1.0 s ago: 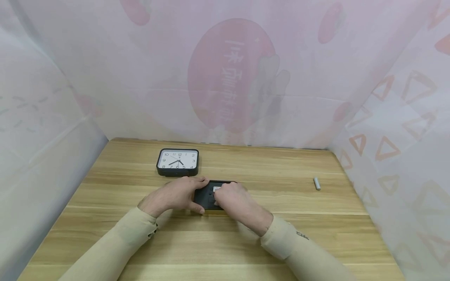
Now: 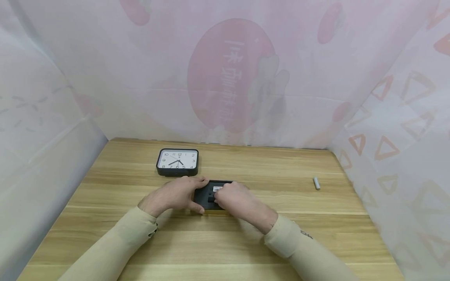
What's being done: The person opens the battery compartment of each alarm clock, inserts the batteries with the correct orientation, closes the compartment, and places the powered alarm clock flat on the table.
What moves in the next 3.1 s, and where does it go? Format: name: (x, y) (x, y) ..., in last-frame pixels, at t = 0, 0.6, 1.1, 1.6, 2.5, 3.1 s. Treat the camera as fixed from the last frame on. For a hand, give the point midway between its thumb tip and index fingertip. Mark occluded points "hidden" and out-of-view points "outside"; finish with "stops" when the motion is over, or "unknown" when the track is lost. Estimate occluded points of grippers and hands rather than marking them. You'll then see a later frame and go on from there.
black battery cover: (212, 197) (217, 193) (230, 180) (239, 176) (247, 178) (249, 180)
right hand: (213, 202) (214, 194) (227, 181) (236, 175) (243, 179) (248, 173)

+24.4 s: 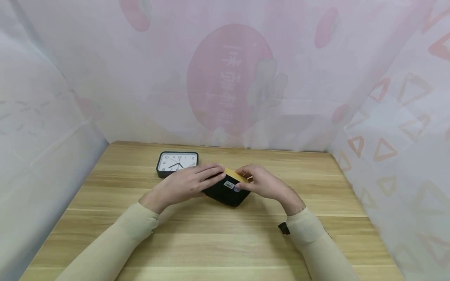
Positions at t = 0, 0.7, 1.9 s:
yellow alarm clock with black back: (227, 187) (225, 174) (222, 161)
left hand: (209, 184) (206, 176) (208, 173)
right hand: (228, 181) (232, 174) (239, 156)

